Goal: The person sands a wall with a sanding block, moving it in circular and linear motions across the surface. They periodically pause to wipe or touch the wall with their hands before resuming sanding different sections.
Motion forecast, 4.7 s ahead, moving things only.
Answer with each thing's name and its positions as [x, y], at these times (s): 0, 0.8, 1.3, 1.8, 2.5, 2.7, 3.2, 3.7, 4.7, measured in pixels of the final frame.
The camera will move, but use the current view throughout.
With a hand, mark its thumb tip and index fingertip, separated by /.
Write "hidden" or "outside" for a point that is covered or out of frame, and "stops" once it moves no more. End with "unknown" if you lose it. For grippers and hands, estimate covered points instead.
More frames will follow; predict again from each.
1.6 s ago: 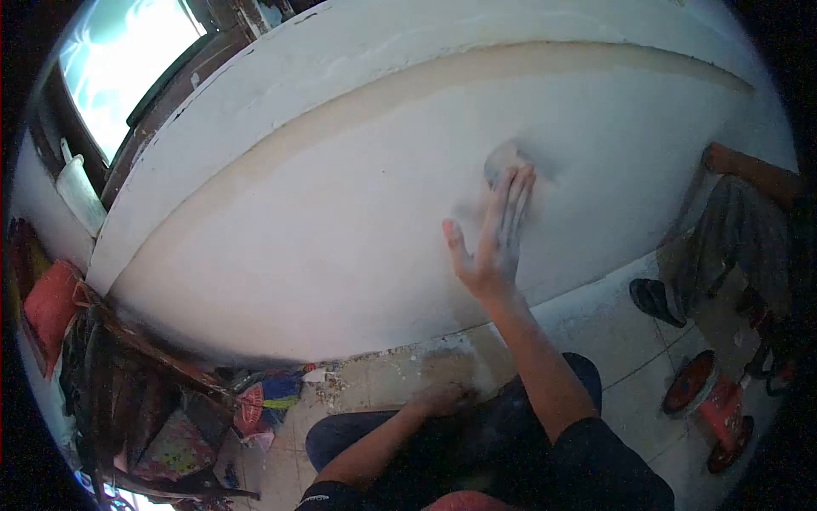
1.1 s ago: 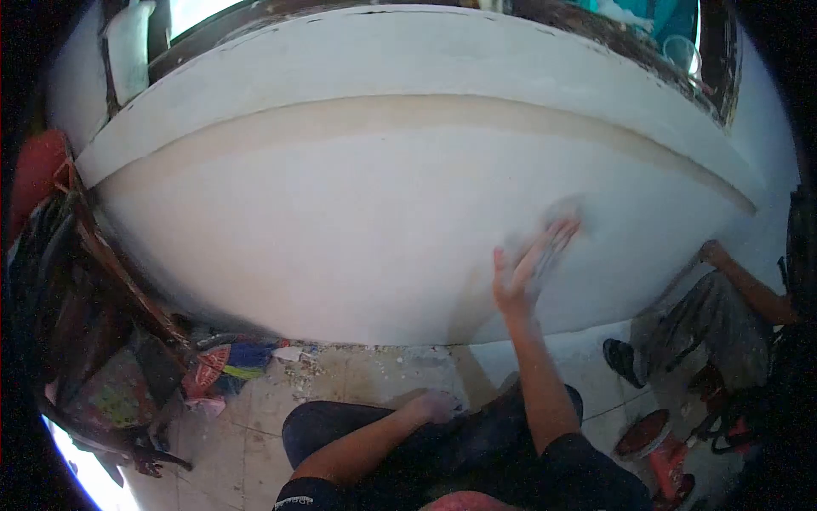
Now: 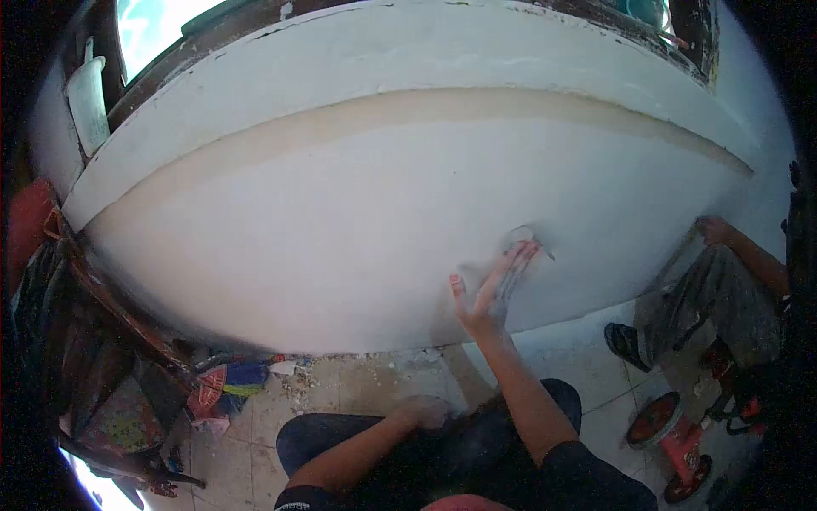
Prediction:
curled sheet of sandpaper: [525, 245] [489, 239] [506, 252] [509, 255] [517, 198] [489, 259] [505, 243] [531, 205] [523, 225]
right hand: [461, 265]/[525, 234] [429, 277]/[484, 238] [455, 271]/[513, 238] [446, 281]/[507, 248] [435, 250]/[506, 208] [437, 280]/[495, 243] [447, 266]/[509, 225] [458, 258]/[526, 215] [501, 257]/[548, 224]

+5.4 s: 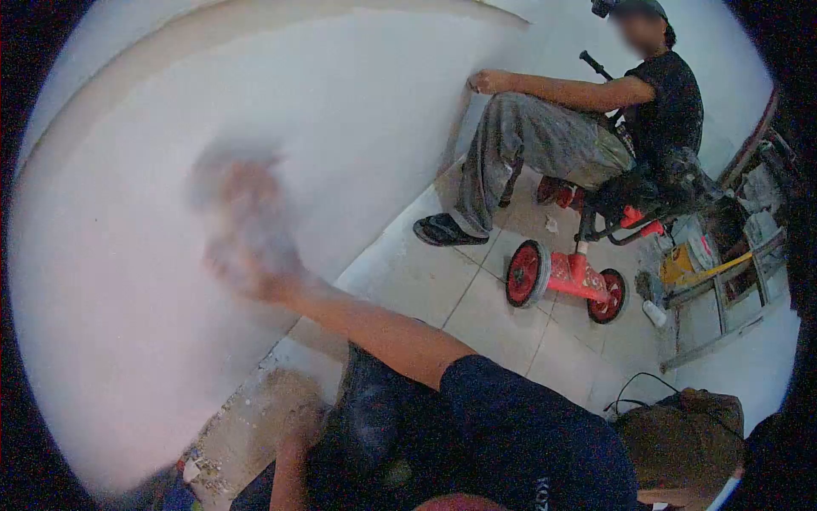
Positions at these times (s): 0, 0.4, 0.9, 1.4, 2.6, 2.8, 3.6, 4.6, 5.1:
curled sheet of sandpaper: [236, 175] [205, 214] [203, 231] [276, 149] [215, 201] [238, 122] [230, 153] [249, 185] [216, 232]
left hand: [326, 414]/[322, 408] [323, 405]/[319, 401] [308, 406]/[306, 398] [320, 411]/[317, 404] stops
right hand: [212, 247]/[228, 181] [209, 280]/[206, 216] [218, 278]/[211, 221] [224, 227]/[255, 165] [201, 252]/[224, 178] [190, 225]/[224, 144] [192, 242]/[230, 159] [204, 265]/[234, 192] [186, 286]/[210, 205]

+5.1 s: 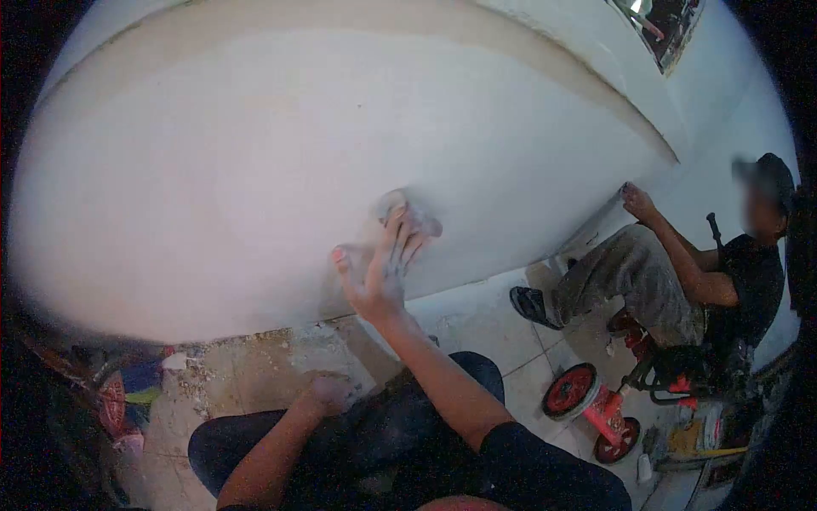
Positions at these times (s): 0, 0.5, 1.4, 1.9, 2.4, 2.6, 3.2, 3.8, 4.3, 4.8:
curled sheet of sandpaper: [405, 215] [432, 185] [464, 161] [419, 187] [371, 216] [376, 199] [380, 216] [405, 192] [395, 215] [364, 241]
left hand: [347, 393]/[347, 385] [350, 396]/[352, 386] [349, 395]/[348, 386] [344, 394]/[342, 389] [349, 393]/[353, 388] [339, 391]/[345, 386] [341, 400]/[344, 388] [365, 397]/[363, 386] [349, 393]/[352, 382] [341, 402]/[342, 391]
right hand: [342, 238]/[412, 189] [358, 226]/[428, 179] [396, 210]/[451, 169] unknown

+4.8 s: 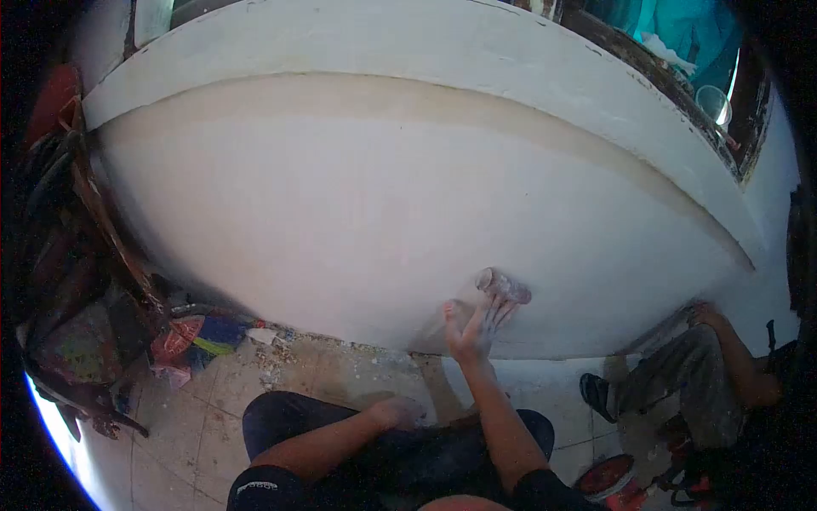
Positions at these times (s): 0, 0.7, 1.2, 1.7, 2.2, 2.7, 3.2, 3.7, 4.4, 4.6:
curled sheet of sandpaper: [502, 289] [529, 271] [514, 283] [538, 254] [545, 251] [517, 275] [499, 281] [525, 268] [489, 290] [512, 267]
left hand: [414, 423]/[417, 415] [410, 418]/[415, 413] [411, 421]/[415, 410] [408, 422]/[414, 417] [408, 421]/[408, 417] [407, 416]/[409, 410] [409, 422]/[412, 417] [402, 417]/[417, 410] [398, 420]/[400, 413] [410, 415]/[415, 405]
right hand: [457, 303]/[499, 277] [475, 283]/[531, 260] [464, 294]/[508, 267] [479, 279]/[529, 251] [487, 275]/[536, 245] [460, 291]/[505, 267] [450, 300]/[498, 274] [464, 290]/[518, 263] [442, 309]/[486, 285] [457, 290]/[503, 263]

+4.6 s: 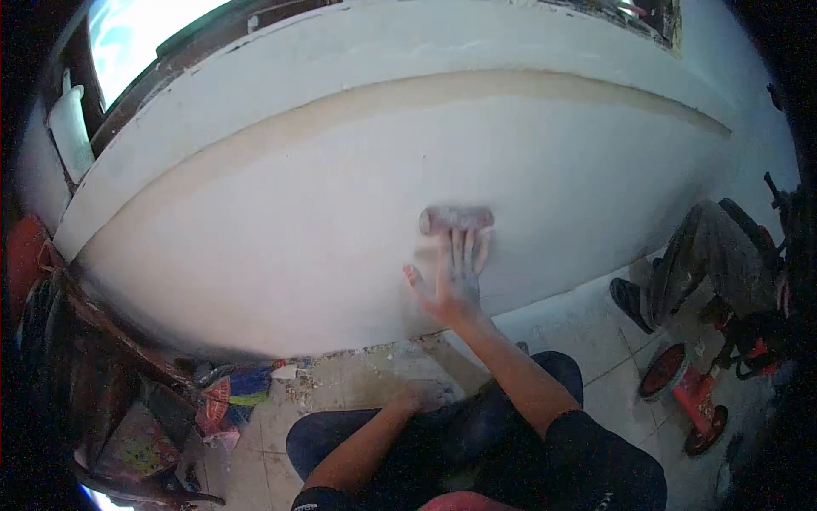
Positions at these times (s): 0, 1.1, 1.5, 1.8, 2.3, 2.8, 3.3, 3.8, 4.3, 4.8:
curled sheet of sandpaper: [456, 222] [468, 209] [465, 210] [471, 189] [469, 215] [461, 225] [462, 198] [472, 185] [473, 206] [455, 222]
left hand: [440, 394]/[443, 383] [440, 397]/[439, 395] [442, 396]/[442, 393] [436, 397]/[435, 394] [438, 396]/[436, 394] [431, 398]/[429, 394] [434, 400]/[431, 396] [430, 402]/[427, 398] [427, 397]/[425, 394] [433, 402]/[430, 399]
right hand: [412, 264]/[445, 222] [416, 258]/[456, 217] [413, 259]/[450, 218] [414, 246]/[456, 201] [415, 259]/[459, 216] [414, 264]/[453, 219] [411, 252]/[453, 205] [414, 240]/[457, 192] [414, 255]/[459, 209] [410, 262]/[448, 221]

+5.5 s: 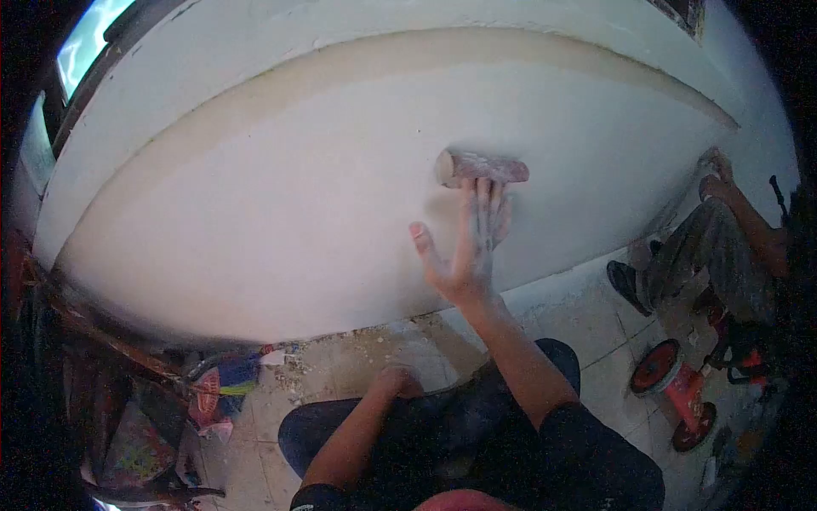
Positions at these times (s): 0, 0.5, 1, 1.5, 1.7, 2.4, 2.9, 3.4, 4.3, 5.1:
curled sheet of sandpaper: [480, 170] [480, 183] [495, 184] [485, 185] [447, 210] [476, 187] [438, 202] [471, 188] [446, 207] [466, 189]
right hand: [413, 233]/[467, 181] [388, 248]/[428, 205] [424, 232]/[481, 190] [415, 236]/[466, 194] [403, 256]/[445, 206] [420, 238]/[471, 190] [393, 257]/[424, 209] [424, 233]/[459, 191] [410, 257]/[446, 207] [412, 243]/[459, 192]

